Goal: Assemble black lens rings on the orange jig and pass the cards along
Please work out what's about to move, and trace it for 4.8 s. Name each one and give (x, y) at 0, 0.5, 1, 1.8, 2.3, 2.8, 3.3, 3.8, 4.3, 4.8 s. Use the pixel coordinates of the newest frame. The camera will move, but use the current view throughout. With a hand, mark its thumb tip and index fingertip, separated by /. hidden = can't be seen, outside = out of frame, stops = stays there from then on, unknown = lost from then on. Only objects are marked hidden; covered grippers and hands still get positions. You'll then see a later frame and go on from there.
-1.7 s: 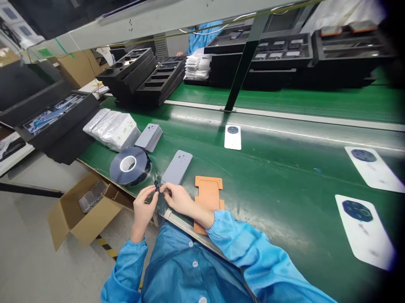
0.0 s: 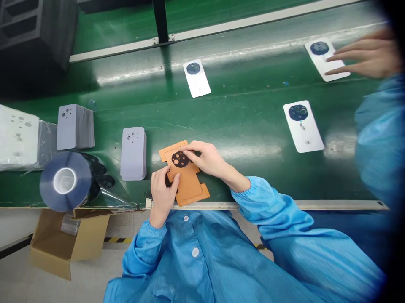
left hand: (176, 175)/(171, 167) (174, 174)/(172, 164) (174, 173)/(174, 164) (174, 175)/(173, 164) (174, 175)/(173, 164) (174, 177)/(173, 164) (174, 179)/(172, 165) (132, 178)/(121, 170) (120, 176)/(113, 170) (125, 182)/(121, 181)
right hand: (185, 152)/(178, 152) (183, 151)/(177, 152) (183, 150)/(181, 150) (186, 153)/(184, 154) (185, 155)/(184, 154) (189, 154)/(187, 152) (181, 152)/(176, 154) (181, 146)/(176, 148) (173, 161)/(174, 163) (173, 154)/(173, 148)

